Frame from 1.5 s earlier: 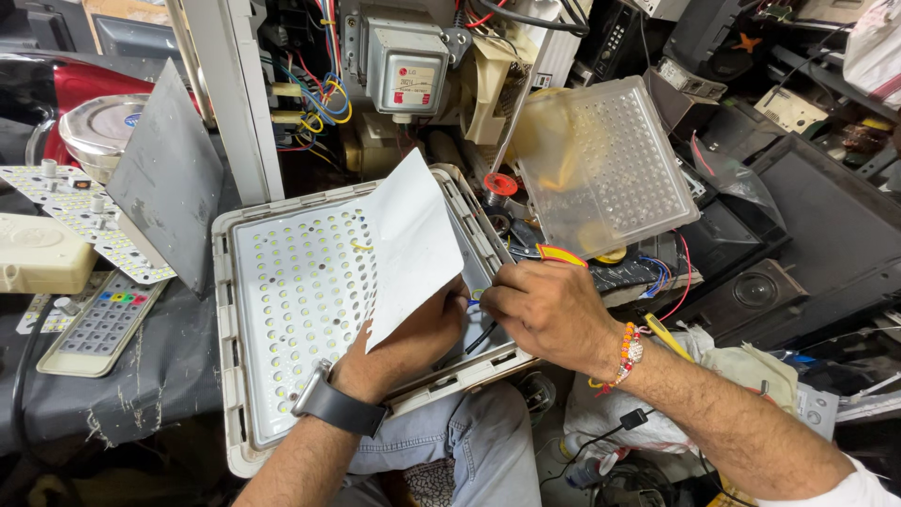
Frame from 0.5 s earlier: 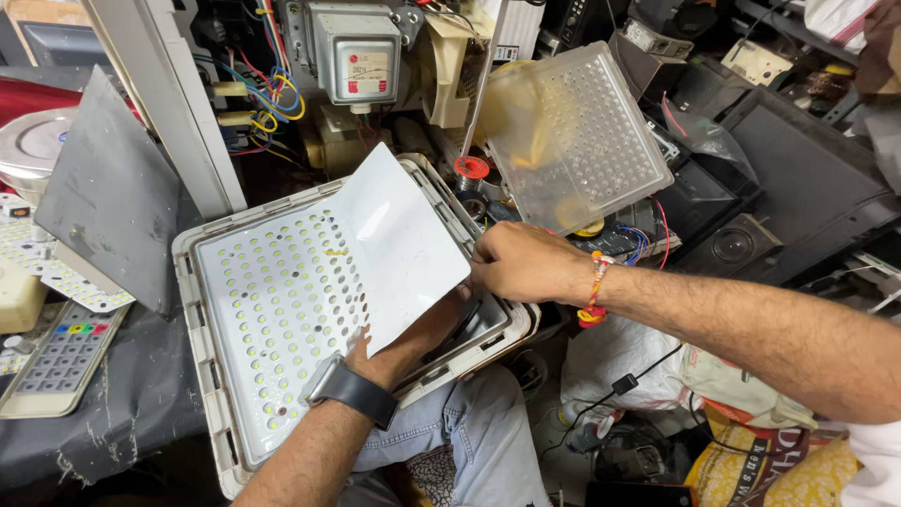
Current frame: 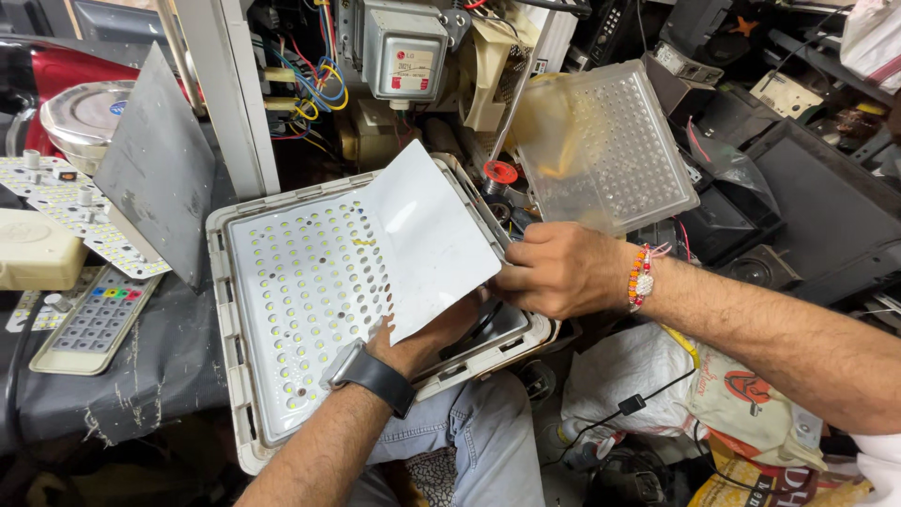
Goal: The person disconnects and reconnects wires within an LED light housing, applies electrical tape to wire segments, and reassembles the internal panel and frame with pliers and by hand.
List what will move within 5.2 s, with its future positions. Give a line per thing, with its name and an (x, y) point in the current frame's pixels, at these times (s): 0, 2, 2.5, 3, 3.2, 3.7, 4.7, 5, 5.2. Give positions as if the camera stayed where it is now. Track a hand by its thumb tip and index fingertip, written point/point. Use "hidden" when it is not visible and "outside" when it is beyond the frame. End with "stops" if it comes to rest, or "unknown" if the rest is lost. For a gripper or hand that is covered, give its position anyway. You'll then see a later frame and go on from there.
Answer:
right hand: (527, 299)/(516, 292) (502, 277)/(513, 278) (527, 300)/(516, 291) (487, 287)/(500, 282) (502, 294)/(519, 275) (512, 291)/(502, 281) (520, 295)/(515, 287) (493, 296)/(511, 284) (484, 291)/(500, 279)

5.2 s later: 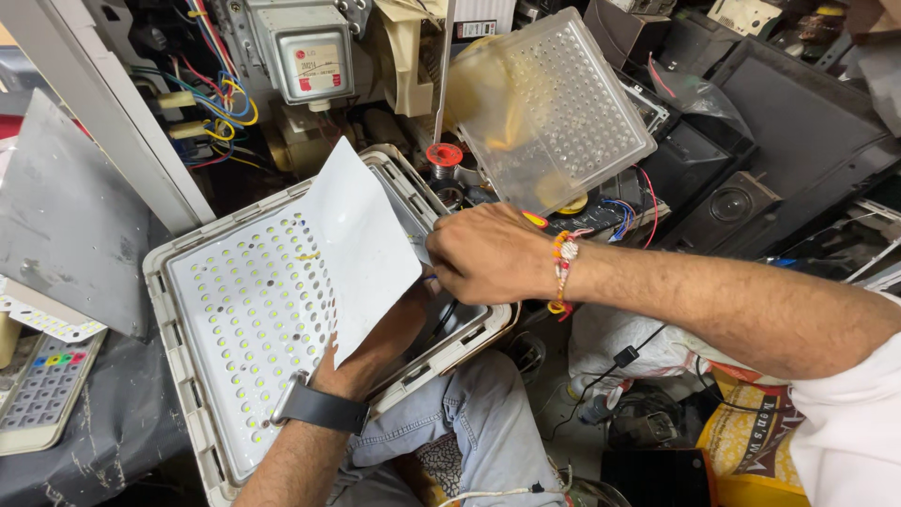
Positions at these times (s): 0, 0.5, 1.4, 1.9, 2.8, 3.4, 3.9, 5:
black electrical tape roll: (450, 197) (450, 197) (450, 197) (450, 197) (478, 167) (474, 264) (466, 268) (465, 258)
white perforated reflector sheet: (315, 282) (326, 273) (330, 270) (333, 257) (330, 266) (312, 266) (316, 271) (320, 277)
blue and yellow wires: hidden (425, 276) (434, 272) (439, 271) (452, 274) (422, 278) hidden (438, 280)
left hand: (442, 274)/(436, 268) (438, 276)/(430, 269) (450, 271)/(417, 287) (435, 280)/(422, 280) (441, 282)/(421, 285) (442, 296)/(426, 259) (445, 281)/(431, 268) (426, 269)/(424, 268)
right hand: (443, 280)/(459, 265) (458, 281)/(468, 275) (495, 254)/(496, 247) (553, 204)/(557, 201) (483, 178)/(493, 154) (467, 256)/(461, 235) (453, 263)/(457, 239) (462, 264)/(447, 226)

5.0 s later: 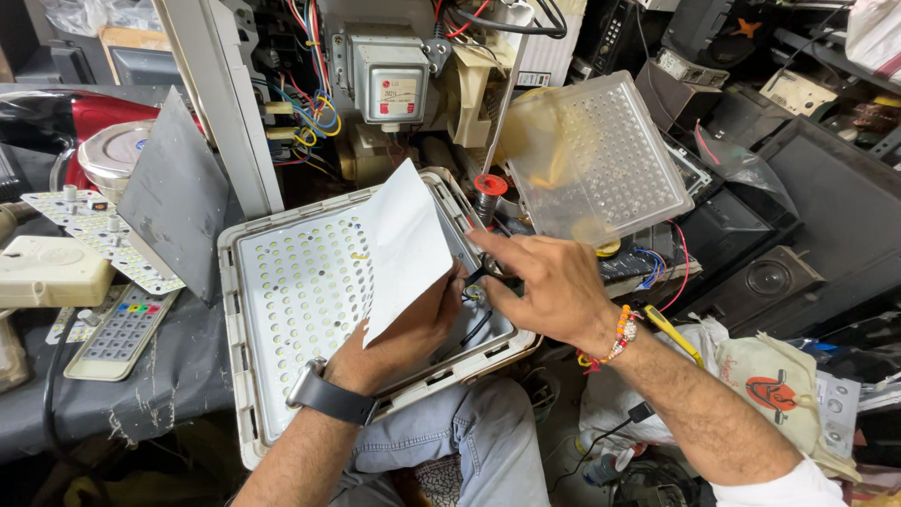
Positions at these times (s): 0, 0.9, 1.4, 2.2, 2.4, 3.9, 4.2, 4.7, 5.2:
black electrical tape roll: (493, 279) hidden hidden (479, 267) (468, 260) (448, 286) (444, 270) (450, 271) (450, 282)
blue and yellow wires: (466, 296) (446, 288) (460, 290) hidden hidden (444, 299) (444, 288) (456, 283) (451, 292)
left hand: (456, 284)/(455, 282) (441, 295)/(450, 247) (459, 299)/(451, 283) (447, 303)/(449, 297) (450, 297)/(447, 297) (446, 307)/(420, 231) (459, 299)/(415, 214) (431, 296)/(441, 213) (423, 307)/(435, 227)
right hand: (489, 284)/(480, 248) (474, 303)/(474, 292) (476, 303)/(475, 289) (476, 295)/(478, 259) (473, 293)/(492, 278) (476, 306)/(450, 254) (458, 305)/(439, 254) (466, 304)/(452, 249) (469, 313)/(451, 266)

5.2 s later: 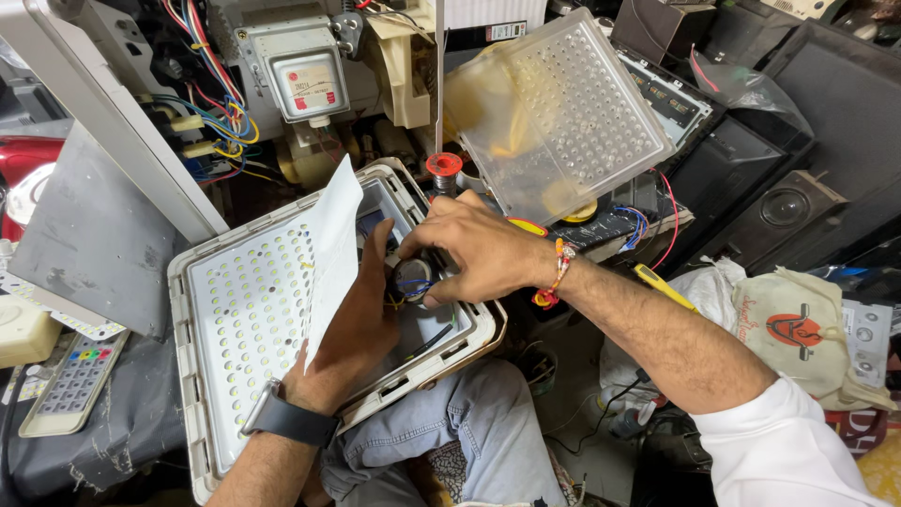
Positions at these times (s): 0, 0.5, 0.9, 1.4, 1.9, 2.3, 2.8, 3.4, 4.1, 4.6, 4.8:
black electrical tape roll: (412, 276) (417, 277) (420, 279) (420, 292) (418, 304) (452, 304) (454, 277) (443, 261) (429, 258) (438, 274) (441, 281)
white perforated reflector sheet: (304, 286) (310, 287) (311, 286) (307, 288) (316, 287) (315, 284) (308, 286) (312, 282) (308, 282) (305, 280) (279, 288)
blue and yellow wires: (412, 289) (413, 291) (416, 294) (417, 293) (411, 288) (426, 285) (436, 290) (437, 290) (431, 288) (417, 289) (412, 289)
left hand: (385, 308)/(384, 222) (395, 311)/(386, 226) (398, 309)/(392, 223) (391, 309)/(387, 221) (388, 297)/(399, 225) (391, 296)/(422, 261) (425, 301)/(436, 266) (424, 295)/(419, 293) (393, 304)/(403, 289) (400, 297)/(412, 280) (403, 302)/(406, 261)
right hand: (436, 307)/(410, 259) (439, 303)/(413, 237) (432, 315)/(416, 247) (445, 321)/(411, 254) (430, 335)/(430, 299) (431, 350)/(469, 305) (467, 303)/(471, 285) (443, 291)/(455, 276) (423, 277)/(428, 248) (433, 293)/(432, 282) (437, 296)/(440, 285)

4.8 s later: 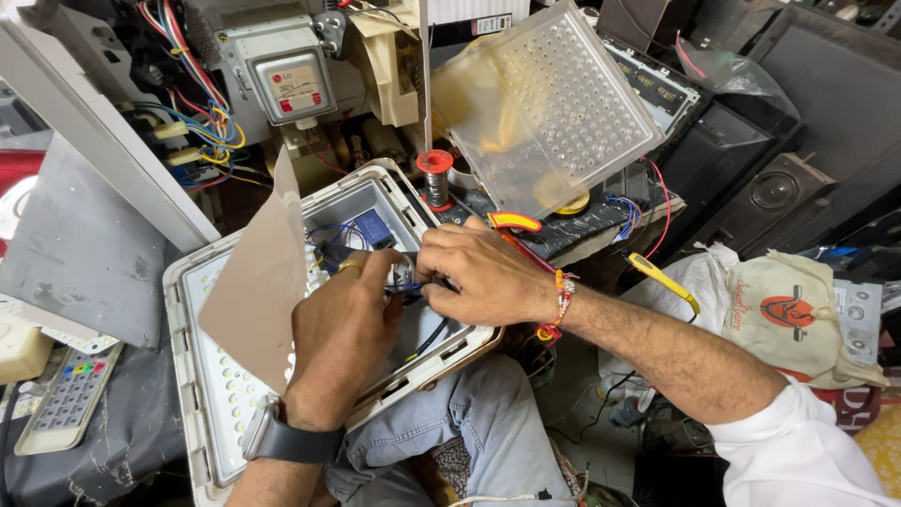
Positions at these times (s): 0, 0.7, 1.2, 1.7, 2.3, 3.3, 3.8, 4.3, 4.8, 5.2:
black electrical tape roll: (434, 279) (447, 278) (423, 282) (400, 271) (403, 284) (405, 277) (402, 282) (415, 323) (437, 296) (443, 287)
white perforated reflector sheet: (268, 293) (273, 294) (268, 291) (251, 299) (273, 297) (296, 289) (291, 290) (297, 290) stops
left hand: (395, 302)/(397, 261) (397, 298)/(399, 287) (391, 300)/(408, 282) (395, 298)/(361, 237) (399, 304)/(331, 228) (401, 302)/(367, 243) (399, 300)/(397, 266) (391, 307)/(394, 281) (408, 312)/(409, 297) (413, 307)/(410, 302)
right hand: (429, 295)/(432, 283) (440, 286)/(432, 276) (437, 285)/(430, 276) (421, 291)/(429, 279) (428, 294)/(434, 279) (422, 304)/(423, 289) (416, 314)/(425, 305) (439, 341)/(440, 320) (452, 339)/(458, 313) (440, 319)/(453, 293)

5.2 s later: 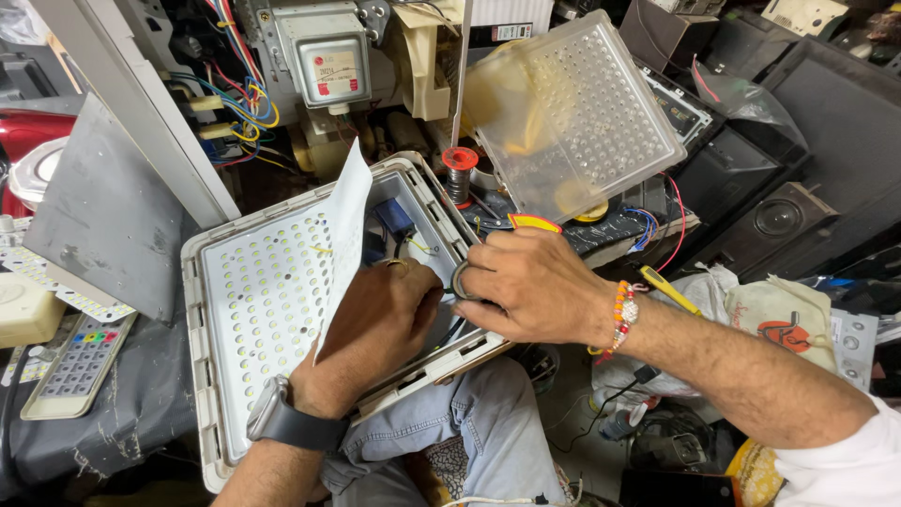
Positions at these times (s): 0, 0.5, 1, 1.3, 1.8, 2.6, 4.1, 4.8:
black electrical tape roll: (465, 282) (460, 273) (456, 264) (454, 260) (459, 265) (426, 270) (420, 270) (434, 278)
white perforated reflector sheet: (321, 273) (331, 273) (325, 272) (328, 269) (324, 270) (294, 277) (264, 271) (314, 279)
blue and yellow wires: hidden hidden hidden hidden hidden (432, 274) (422, 284) (432, 293)
left hand: (433, 299)/(430, 294) (409, 297)/(408, 293) (410, 298)/(424, 277) (414, 293)/(434, 266) (417, 286)/(435, 263) (425, 290)/(411, 220) (413, 308)/(394, 223) (414, 310)/(411, 220)
right hand: (460, 313)/(474, 288) (451, 276)/(458, 255) (439, 258)/(430, 225) (457, 277)/(447, 234) (449, 282)/(446, 235) (452, 277)/(454, 245) (451, 275)/(438, 242) (439, 314)/(433, 252)

